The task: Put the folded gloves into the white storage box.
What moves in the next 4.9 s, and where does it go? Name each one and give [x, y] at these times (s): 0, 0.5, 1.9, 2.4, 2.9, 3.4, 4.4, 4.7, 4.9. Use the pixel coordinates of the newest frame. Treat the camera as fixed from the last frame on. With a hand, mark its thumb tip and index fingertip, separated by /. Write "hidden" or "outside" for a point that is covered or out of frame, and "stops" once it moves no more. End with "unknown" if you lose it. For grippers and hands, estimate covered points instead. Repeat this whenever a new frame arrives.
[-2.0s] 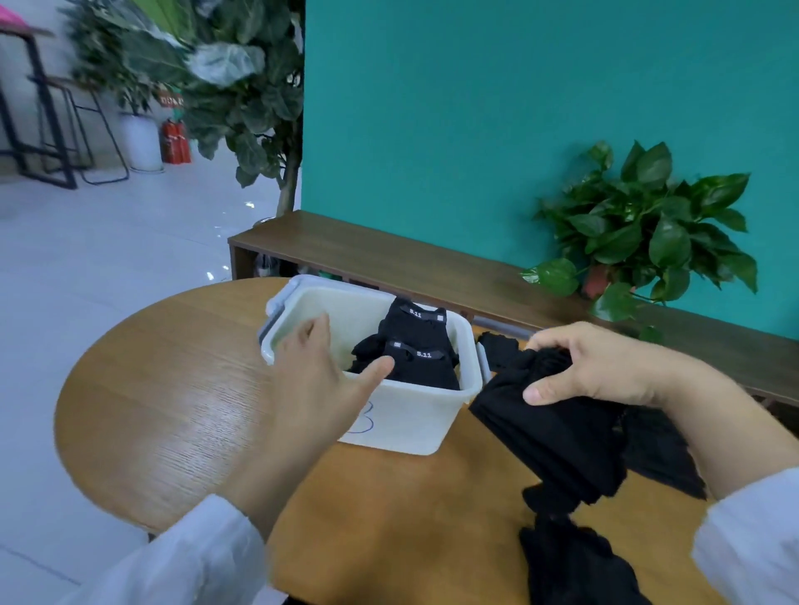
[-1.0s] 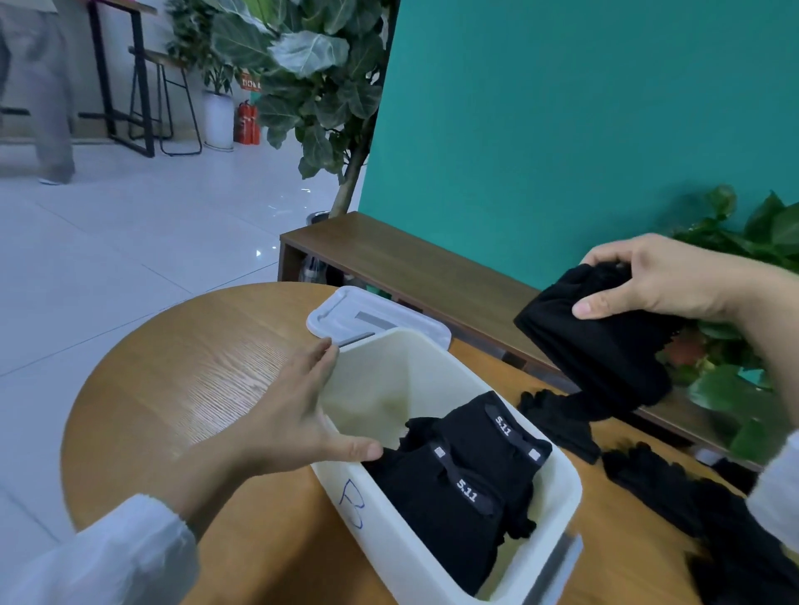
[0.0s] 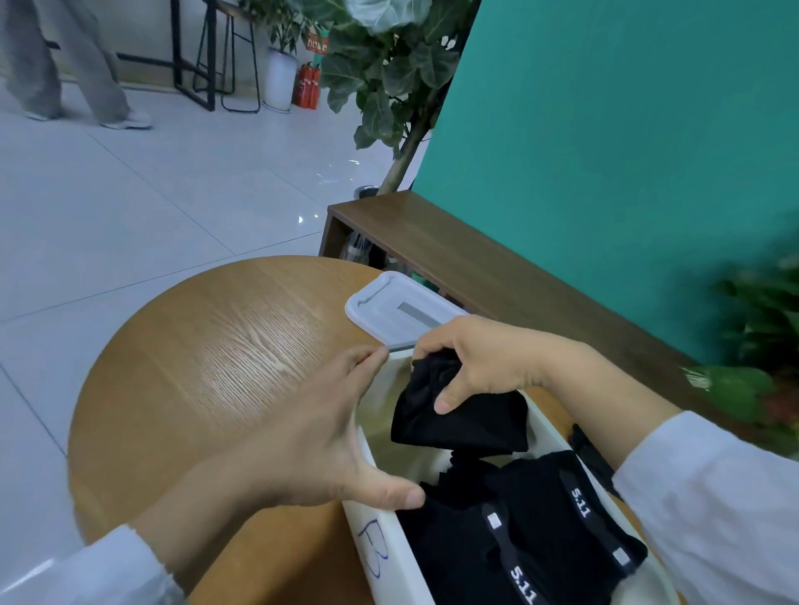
folded black gloves: [458, 412] [432, 451] [412, 467] [398, 477] [396, 484] [402, 482] [424, 485] stops
left hand: [427, 503]/[398, 338] [421, 511]/[387, 339] [404, 533]/[369, 350] [393, 564]/[351, 361] [400, 569]/[352, 362] [409, 579]/[358, 370] [447, 550]/[367, 362] [470, 560]/[380, 368] outside/[480, 404]
right hand: [431, 408]/[417, 372] [409, 452]/[380, 406] [400, 453]/[366, 420] [408, 448]/[366, 416] [428, 433]/[395, 404] [434, 472]/[385, 422] [445, 440]/[424, 383] [540, 452]/[518, 385] [631, 520]/[610, 426]

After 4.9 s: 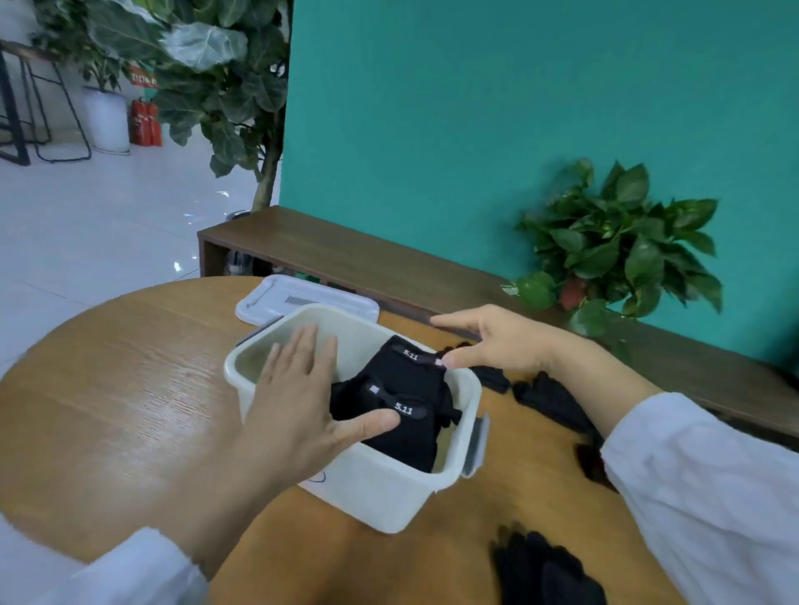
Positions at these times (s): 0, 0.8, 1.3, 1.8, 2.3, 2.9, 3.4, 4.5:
folded black gloves: [546, 573] [546, 573] [546, 573] outside outside outside [674, 544] [373, 265]
left hand: [391, 415]/[332, 320] outside/[588, 536] outside/[531, 575] outside/[508, 545] outside/[518, 576] outside/[544, 561] [523, 500]/[506, 421] [314, 409]/[242, 317]
right hand: [439, 360]/[426, 317] [576, 586]/[591, 510] outside/[563, 572] outside/[527, 540] outside/[507, 573] outside/[547, 601] [677, 528]/[665, 500] [362, 256]/[352, 239]

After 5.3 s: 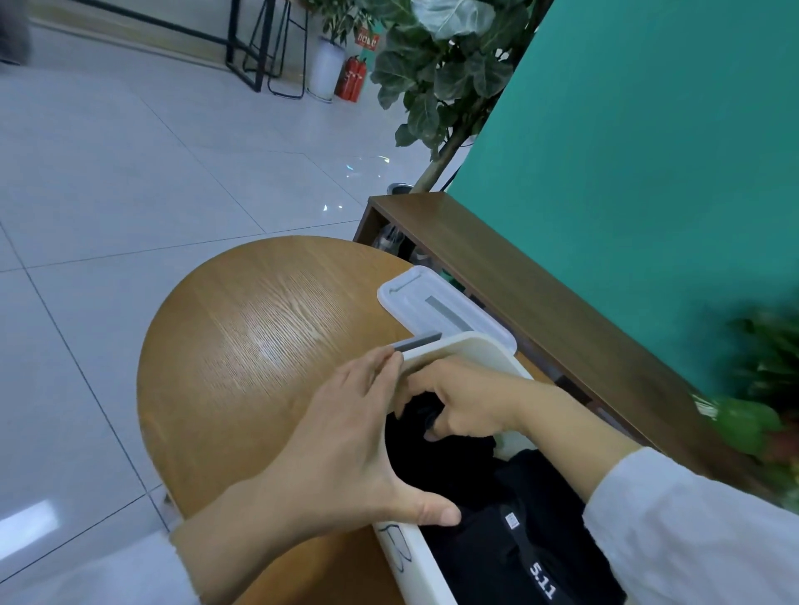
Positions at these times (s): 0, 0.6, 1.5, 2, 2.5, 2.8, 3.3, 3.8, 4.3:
folded black gloves: [437, 452] [440, 452] [438, 439] [429, 452] [427, 455] [426, 448] [442, 434] stops
left hand: [455, 521]/[404, 334] [464, 514]/[412, 332] [475, 516]/[415, 338] [474, 511]/[418, 336] [475, 514]/[420, 341] [478, 510]/[421, 341] [485, 500]/[427, 350] [469, 599]/[463, 375] [506, 575]/[427, 375]
right hand: [421, 436]/[393, 413] [428, 430]/[390, 392] [455, 437]/[429, 406] [414, 442]/[391, 403] [420, 462]/[388, 408] [424, 453]/[394, 407] [514, 446]/[525, 363] outside/[657, 577] [584, 581]/[641, 530]

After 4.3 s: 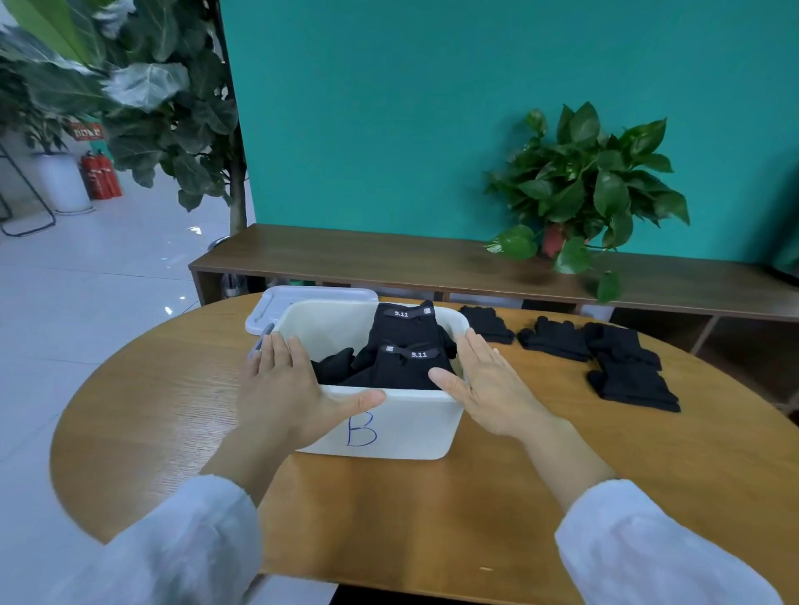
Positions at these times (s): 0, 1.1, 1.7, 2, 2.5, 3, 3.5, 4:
folded black gloves: [487, 324] [487, 324] [487, 324] [477, 324] [478, 335] [487, 368] [502, 420] [508, 446]
folded black gloves: [553, 338] [553, 338] [553, 338] [554, 331] [550, 342] [566, 377] [593, 433] [611, 458]
left hand: [380, 391]/[293, 341] [581, 384]/[546, 332] [555, 350]/[531, 322] [521, 327]/[499, 307] [513, 341]/[496, 322] [525, 385]/[508, 358] [558, 451]/[536, 413] [536, 443]/[530, 408]
right hand: [434, 370]/[459, 329] [590, 408]/[604, 376] [593, 350]/[587, 332] [549, 336]/[556, 321] [544, 352]/[540, 335] [557, 393]/[550, 369] [596, 455]/[581, 420] [594, 461]/[581, 424]

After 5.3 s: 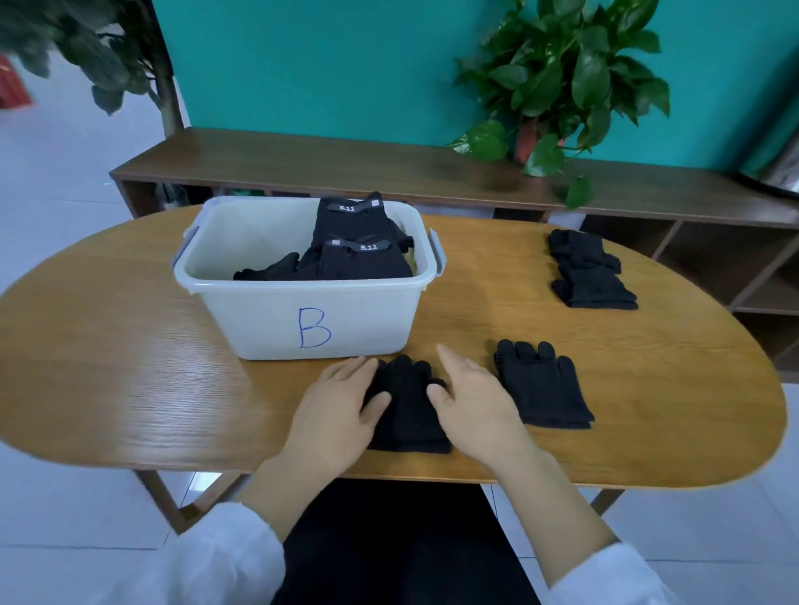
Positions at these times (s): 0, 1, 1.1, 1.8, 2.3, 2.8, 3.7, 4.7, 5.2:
folded black gloves: [407, 407] [391, 410] [390, 410] [367, 335] [276, 209] [264, 251] [263, 265] [276, 272] [281, 275]
left hand: [387, 388]/[377, 364] [376, 401]/[374, 382] [375, 400]/[373, 381] [348, 309]/[358, 291] [262, 193]/[270, 186] [244, 236]/[250, 232] [252, 252]/[242, 249] [254, 265]/[274, 262] [261, 273]/[285, 259]
right hand: [431, 379]/[439, 339] [394, 399]/[405, 390] [395, 399]/[401, 387] [392, 325]/[374, 302] [292, 201]/[283, 191] [278, 250]/[282, 247] [281, 271]/[299, 266] [295, 267]/[280, 260] [294, 265]/[281, 262]

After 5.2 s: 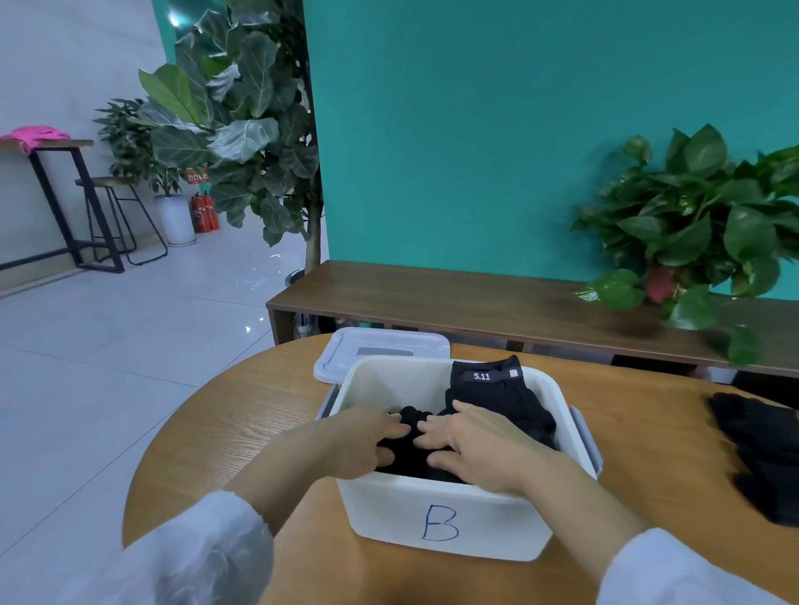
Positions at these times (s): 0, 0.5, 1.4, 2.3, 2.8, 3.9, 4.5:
folded black gloves: outside outside outside outside outside outside [461, 429]
left hand: [392, 445]/[413, 425] [464, 444]/[466, 427] outside/[716, 591] outside/[545, 575] outside outside [445, 398]/[445, 385]
right hand: [427, 443]/[411, 432] [494, 445]/[480, 425] outside/[731, 598] outside/[553, 592] outside/[602, 564] outside [472, 408]/[469, 393]

